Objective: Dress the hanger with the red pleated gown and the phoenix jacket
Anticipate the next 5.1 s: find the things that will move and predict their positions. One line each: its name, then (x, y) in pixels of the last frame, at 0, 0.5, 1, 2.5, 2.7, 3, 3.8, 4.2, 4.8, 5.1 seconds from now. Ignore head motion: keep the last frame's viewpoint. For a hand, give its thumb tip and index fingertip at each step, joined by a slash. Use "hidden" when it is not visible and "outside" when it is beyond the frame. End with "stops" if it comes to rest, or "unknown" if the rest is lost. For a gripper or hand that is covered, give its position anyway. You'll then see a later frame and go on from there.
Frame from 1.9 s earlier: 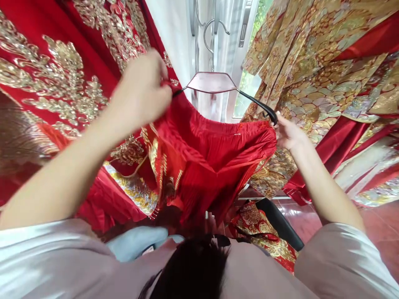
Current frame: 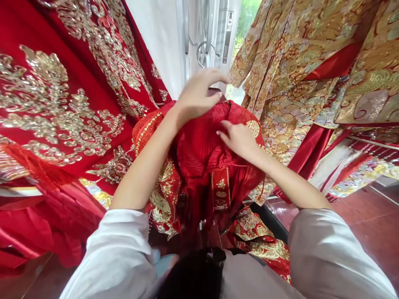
dark red hanger with metal hook: (209, 96) (203, 96) (203, 96) (203, 96) (204, 96) (205, 96) (205, 96) (205, 96) (205, 94) (208, 79)
left hand: (215, 96)/(227, 85) (173, 108)/(166, 121) (169, 100)/(173, 119) (159, 69)/(167, 91) (178, 96)/(177, 107) (175, 104)/(163, 115) (164, 106)/(151, 119) (171, 107)/(165, 116) (176, 110)/(169, 119) (228, 103)/(229, 97)
right hand: (220, 130)/(221, 125) (230, 100)/(244, 114) (229, 102)/(228, 113) (234, 84)/(237, 101) (229, 93)/(238, 107) (234, 109)/(234, 115) (238, 109)/(234, 113) (244, 102)/(239, 106) (254, 112)/(246, 110) (254, 107)/(246, 110)

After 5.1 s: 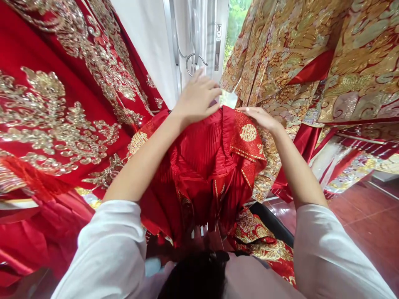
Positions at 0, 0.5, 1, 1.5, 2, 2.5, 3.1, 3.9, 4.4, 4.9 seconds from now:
red pleated gown: (203, 170) (205, 165) (209, 166) (209, 167) (201, 167) (206, 163) (211, 161) (197, 162) (194, 163) (203, 161)
dark red hanger with metal hook: (198, 87) (186, 101) (188, 102) (188, 101) (187, 99) (189, 101) (193, 101) (190, 100) (198, 102) (197, 100)
left hand: (219, 108)/(220, 103) (225, 107)/(218, 109) (227, 104)/(221, 108) (224, 116)/(225, 110) (224, 110)/(227, 102) (225, 110)/(224, 107) (227, 107)/(225, 105) (223, 108)/(224, 104) (173, 112)/(170, 110) (170, 111)/(160, 124)
right hand: (245, 111)/(237, 114) (239, 110)/(240, 119) (258, 95)/(271, 111) (256, 109)/(267, 120) (231, 128)/(241, 117) (252, 109)/(258, 107) (260, 112)/(259, 107) (220, 149)/(216, 133) (234, 133)/(236, 140) unknown

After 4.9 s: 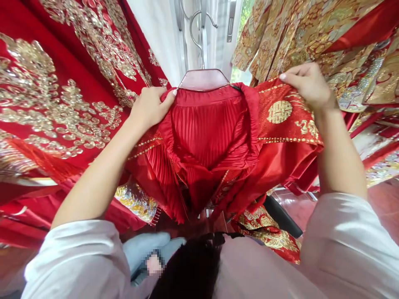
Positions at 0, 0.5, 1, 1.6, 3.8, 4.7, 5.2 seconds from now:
red pleated gown: (209, 149) (203, 153) (202, 152) (203, 146) (205, 139) stops
left hand: (173, 92)/(163, 107) (157, 87)/(156, 105) (159, 86)/(155, 109) (181, 161)/(175, 159) (203, 197)/(206, 199) (204, 204)/(206, 203) (204, 207)/(206, 205)

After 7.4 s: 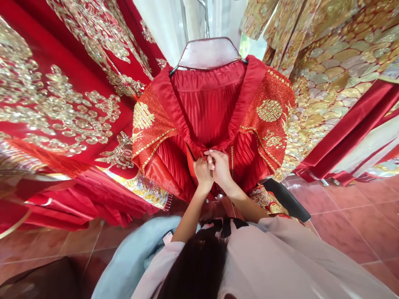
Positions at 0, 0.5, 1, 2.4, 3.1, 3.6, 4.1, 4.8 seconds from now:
red pleated gown: (211, 129) (210, 132) (210, 129) (210, 132) (210, 133) (211, 139) (211, 140) (212, 146)
right hand: (208, 150)/(207, 155) (203, 158)/(203, 158) (200, 151)/(202, 163) (207, 168)/(206, 170) (209, 171)/(208, 175) (211, 170)/(212, 175) (226, 158)/(220, 162) (282, 105)/(279, 112)

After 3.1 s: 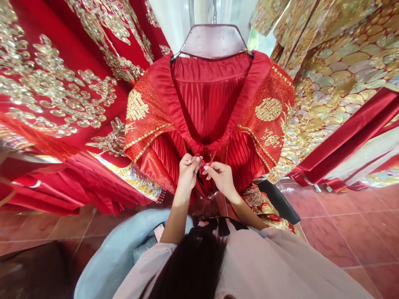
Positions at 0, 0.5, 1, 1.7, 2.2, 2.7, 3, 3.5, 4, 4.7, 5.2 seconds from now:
red pleated gown: (209, 129) (210, 134) (209, 133) (209, 139) (207, 140) (208, 138) (207, 135) (208, 141) (209, 140) stops
left hand: (202, 159)/(189, 165) (157, 167)/(151, 169) (205, 154)/(198, 162) (109, 96)/(109, 110) (204, 128)/(200, 120) (204, 124)/(204, 119) (175, 91)/(157, 97) (190, 85)/(190, 88) (209, 98)/(204, 102) (194, 103)/(194, 104) (192, 99)/(187, 104)
right hand: (204, 166)/(203, 171) (207, 165)/(207, 171) (222, 155)/(217, 159) (284, 106)/(281, 112) (225, 121)/(216, 114) (211, 117)/(221, 128) (247, 86)/(246, 103) (216, 100)/(208, 107) (214, 100)/(200, 81) (217, 101)/(214, 104) (222, 93)/(222, 100)

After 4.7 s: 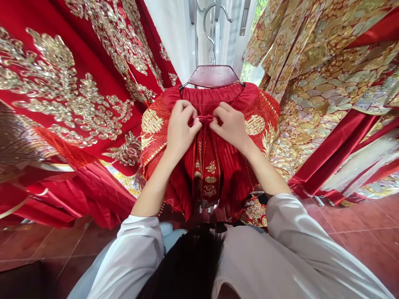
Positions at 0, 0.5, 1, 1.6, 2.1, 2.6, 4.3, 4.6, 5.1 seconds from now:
red pleated gown: (208, 149) (209, 149) (209, 148) (210, 150) (208, 149) (210, 148) (208, 133) stops
red and gold phoenix jacket: (256, 211) (256, 211) (256, 211) (256, 211) (256, 211) (256, 211) (256, 211) (274, 228) (288, 226)
left hand: (196, 120)/(196, 120) (195, 117)/(191, 121) (192, 118)/(188, 125) (188, 113)/(189, 118) (176, 95)/(179, 99) (182, 105)/(178, 92) (220, 176)/(218, 172) (260, 214)/(253, 196) (256, 216)/(252, 211)
right hand: (216, 119)/(213, 120) (219, 113)/(220, 117) (224, 112)/(222, 119) (238, 123)/(238, 120) (266, 111)/(270, 93) (289, 84)/(272, 101) (268, 174)/(263, 167) (258, 209)/(252, 203) (271, 199)/(273, 201)

